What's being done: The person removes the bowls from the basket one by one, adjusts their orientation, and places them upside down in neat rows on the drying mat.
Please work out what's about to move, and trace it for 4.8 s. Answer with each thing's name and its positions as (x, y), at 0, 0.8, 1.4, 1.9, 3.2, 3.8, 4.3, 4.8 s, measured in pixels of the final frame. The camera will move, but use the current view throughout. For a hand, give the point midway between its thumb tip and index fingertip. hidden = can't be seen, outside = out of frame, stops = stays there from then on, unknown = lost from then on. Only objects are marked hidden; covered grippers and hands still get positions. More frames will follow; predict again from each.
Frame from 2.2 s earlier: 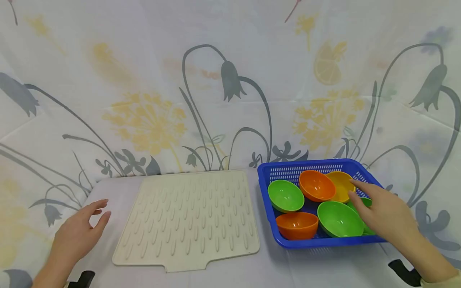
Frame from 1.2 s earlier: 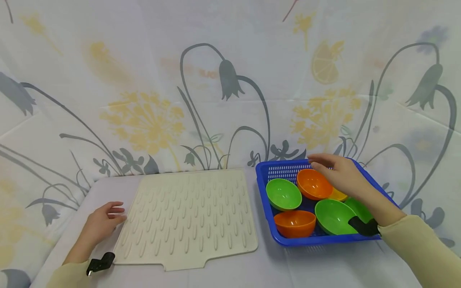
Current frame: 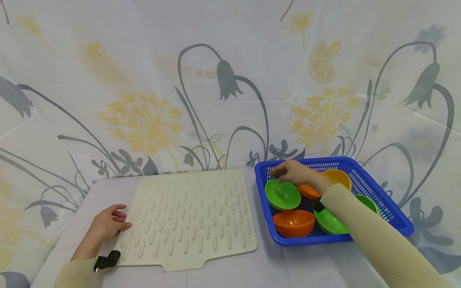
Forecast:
green plastic bowl: (283, 195) (283, 196) (284, 193) (289, 190) (276, 196) (258, 202) (236, 205) (227, 205)
left hand: (132, 214) (132, 216) (132, 216) (132, 216) (131, 213) (159, 201) (202, 206) (216, 205)
right hand: (275, 178) (277, 180) (281, 176) (291, 173) (284, 180) (267, 185) (248, 188) (242, 190)

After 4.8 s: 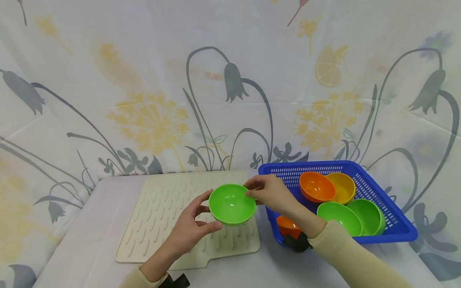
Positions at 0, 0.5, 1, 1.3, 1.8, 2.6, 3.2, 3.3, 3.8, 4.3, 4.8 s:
green plastic bowl: (232, 205) (230, 205) (226, 207) (223, 206) (219, 204) (218, 208) (218, 210) (218, 210) (216, 214) (211, 211) (197, 203)
left hand: (220, 205) (220, 204) (215, 204) (210, 202) (206, 202) (210, 217) (210, 207) (211, 209) (212, 212) (209, 209) (197, 202)
right hand: (246, 191) (245, 194) (244, 195) (242, 198) (238, 201) (230, 200) (231, 201) (231, 201) (230, 206) (225, 207) (213, 201)

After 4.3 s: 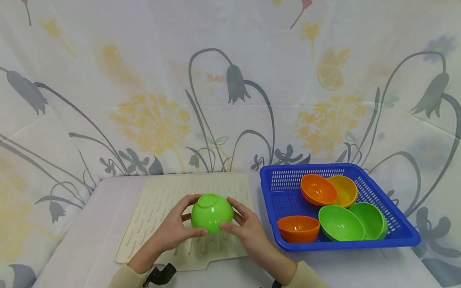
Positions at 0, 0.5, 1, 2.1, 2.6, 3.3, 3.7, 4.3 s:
green plastic bowl: (212, 213) (198, 204) (179, 188) (162, 183) stops
left hand: (210, 211) (198, 203) (179, 188) (163, 184) stops
right hand: (226, 209) (214, 203) (197, 191) (176, 190) (175, 194) (177, 186) (186, 161) (238, 151)

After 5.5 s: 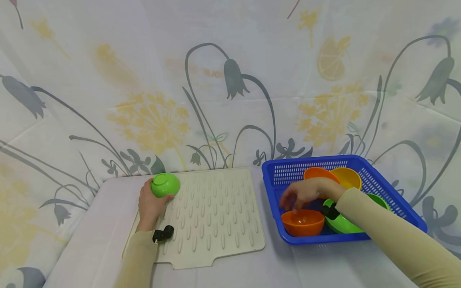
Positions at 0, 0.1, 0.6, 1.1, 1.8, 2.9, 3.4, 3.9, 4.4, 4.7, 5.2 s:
orange plastic bowl: (303, 222) (303, 222) (305, 219) (307, 216) (308, 210) (295, 189) (285, 199) (269, 214) (243, 219) (238, 218) (234, 216)
left hand: (165, 186) (165, 186) (165, 186) (165, 186) (165, 186) (163, 185) (161, 182) (178, 183) (213, 207) (225, 216) (227, 214)
right hand: (289, 210) (290, 210) (293, 207) (298, 201) (309, 195) (304, 178) (294, 184) (278, 196) (256, 203) (252, 202) (250, 203)

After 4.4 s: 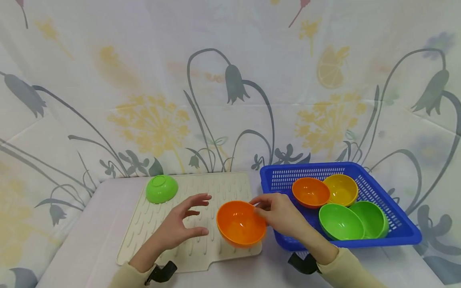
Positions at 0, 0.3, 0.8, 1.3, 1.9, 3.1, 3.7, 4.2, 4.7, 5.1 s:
orange plastic bowl: (241, 223) (236, 221) (232, 220) (231, 214) (230, 214) (230, 222) (227, 221) (216, 210) (210, 199) (207, 189)
left hand: (211, 210) (223, 220) (224, 217) (220, 213) (219, 215) (221, 222) (220, 220) (211, 212) (207, 198) (205, 187)
right hand: (254, 207) (250, 206) (247, 207) (250, 204) (248, 204) (244, 203) (242, 203) (231, 210) (223, 197) (220, 188)

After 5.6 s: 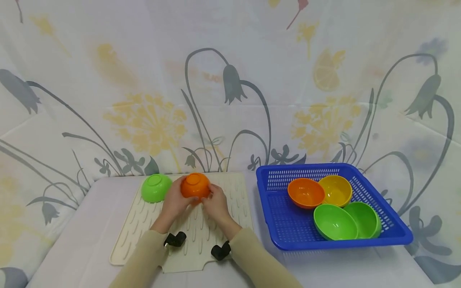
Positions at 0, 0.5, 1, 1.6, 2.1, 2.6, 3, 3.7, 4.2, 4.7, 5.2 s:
orange plastic bowl: (306, 193) (306, 193) (306, 193) (306, 193) (306, 193) (306, 193) (306, 193) (306, 193) (308, 191) (308, 188) (301, 180)
right hand: (208, 190) (206, 191) (206, 190) (208, 184) (238, 164) (292, 156) (315, 171) (319, 185) (321, 183) (320, 180) (312, 171)

